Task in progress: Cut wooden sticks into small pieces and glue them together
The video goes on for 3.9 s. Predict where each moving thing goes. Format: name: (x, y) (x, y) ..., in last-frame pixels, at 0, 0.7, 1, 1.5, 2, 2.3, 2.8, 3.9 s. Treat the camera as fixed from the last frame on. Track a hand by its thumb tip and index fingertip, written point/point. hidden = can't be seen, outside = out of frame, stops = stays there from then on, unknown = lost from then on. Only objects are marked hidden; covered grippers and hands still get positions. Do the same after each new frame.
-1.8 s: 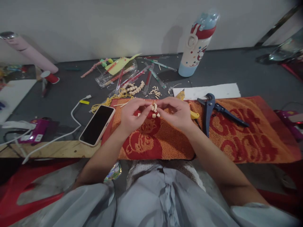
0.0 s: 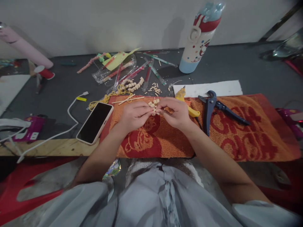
small block of glued wooden stick pieces: (155, 110) (154, 109) (155, 109) (157, 109) (160, 102) (159, 102) stops
left hand: (154, 112)/(156, 114) (154, 110)/(155, 112) (157, 110)/(154, 112) (155, 105)/(155, 113) (148, 99)/(144, 102) (149, 100)/(148, 99) (157, 107)/(155, 106) (150, 97)/(143, 101)
right hand: (157, 109)/(158, 113) (154, 109)/(157, 112) (154, 111)/(150, 105) (157, 109)/(156, 108) (162, 100)/(159, 103) (161, 98)/(158, 105) (154, 100)/(155, 108) (155, 99)/(158, 106)

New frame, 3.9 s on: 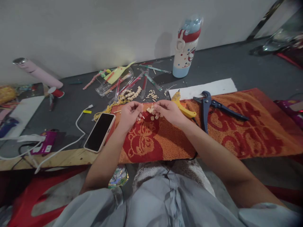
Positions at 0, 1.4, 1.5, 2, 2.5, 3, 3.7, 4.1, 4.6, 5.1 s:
small block of glued wooden stick pieces: (153, 108) (150, 109) (152, 108) (150, 110) (152, 110) (151, 109) (152, 109) (152, 109) (152, 109) (147, 106)
left hand: (146, 104)/(141, 108) (148, 111)/(147, 113) (142, 105)/(140, 107) (133, 107)/(136, 97) (150, 112)/(150, 112) (151, 111)/(150, 112) (153, 112)/(151, 112) (153, 111)/(152, 112) (155, 111)/(152, 113) (149, 107)/(145, 108)
right hand: (150, 105)/(155, 111) (149, 110)/(154, 114) (150, 110)/(154, 114) (150, 113)/(152, 112) (151, 113)/(151, 111) (149, 112)/(151, 108) (150, 111)/(153, 106) (152, 110)/(155, 105) (152, 111)/(157, 105) (165, 108)/(166, 107)

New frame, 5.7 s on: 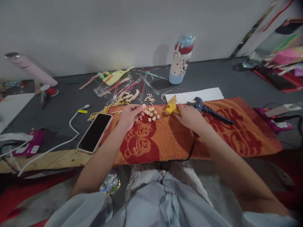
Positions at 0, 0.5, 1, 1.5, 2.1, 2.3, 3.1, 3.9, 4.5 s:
yellow hot glue gun: (172, 107) (171, 102) (170, 94) (164, 100) (164, 100) (164, 100) (166, 101) (169, 101) (170, 104)
small block of glued wooden stick pieces: (144, 106) (144, 106) (138, 101) (140, 102) stops
left hand: (146, 107)/(143, 108) (145, 106)/(143, 108) (140, 101)/(137, 105) (142, 102)/(139, 105) (143, 102)/(140, 107) (143, 103)/(140, 106) (143, 103)/(140, 107) (140, 102)/(138, 105) (143, 103)/(140, 106)

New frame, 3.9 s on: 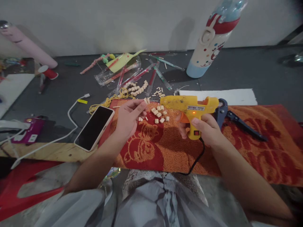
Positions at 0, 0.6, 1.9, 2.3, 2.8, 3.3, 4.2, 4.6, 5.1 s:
yellow hot glue gun: (191, 108) (185, 105) (187, 101) stops
small block of glued wooden stick pieces: (147, 101) (149, 101) (158, 111) (159, 112) (159, 112) (157, 111) (158, 112) (161, 119) (162, 123)
left hand: (149, 102)/(145, 105) (152, 104)/(148, 105) (160, 115)/(156, 113) (160, 115)/(157, 114) (160, 116)/(157, 115) (161, 112)/(155, 115) (160, 113)/(156, 114) (163, 120)/(159, 119) (163, 125)/(160, 122)
right hand: (190, 119)/(183, 132) (188, 113)/(190, 105) (162, 113)/(161, 116) (163, 113)/(161, 117) (164, 113)/(163, 117) (161, 114)/(160, 112) (161, 113)/(159, 113) (160, 121)/(158, 115) (160, 127)/(160, 122)

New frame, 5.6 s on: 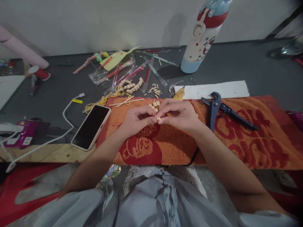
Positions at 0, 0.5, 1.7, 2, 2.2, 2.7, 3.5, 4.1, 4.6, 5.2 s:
small block of glued wooden stick pieces: (158, 119) (158, 118) (155, 111) stops
left hand: (160, 120)/(157, 120) (160, 120)/(157, 119) (158, 107)/(154, 112) (158, 108)/(155, 112) (158, 108)/(155, 112) (160, 113)/(156, 115) (156, 112)/(155, 112) (154, 114)/(158, 109) (157, 113)/(156, 112) (157, 113)/(154, 113)
right hand: (156, 122)/(156, 119) (156, 122)/(156, 119) (156, 111)/(154, 106) (157, 111)/(154, 108) (156, 111)/(155, 109) stops

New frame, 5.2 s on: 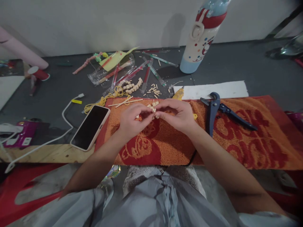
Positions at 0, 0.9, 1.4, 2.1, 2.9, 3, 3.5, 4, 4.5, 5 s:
right hand: (154, 113)/(153, 111) (155, 113)/(153, 115) (155, 112)/(153, 111) (156, 112)/(153, 112) (157, 112)/(157, 111) (157, 112)/(156, 112) (166, 100)/(167, 103) (173, 93)/(174, 101) (172, 98)/(168, 98) (172, 97)/(167, 97)

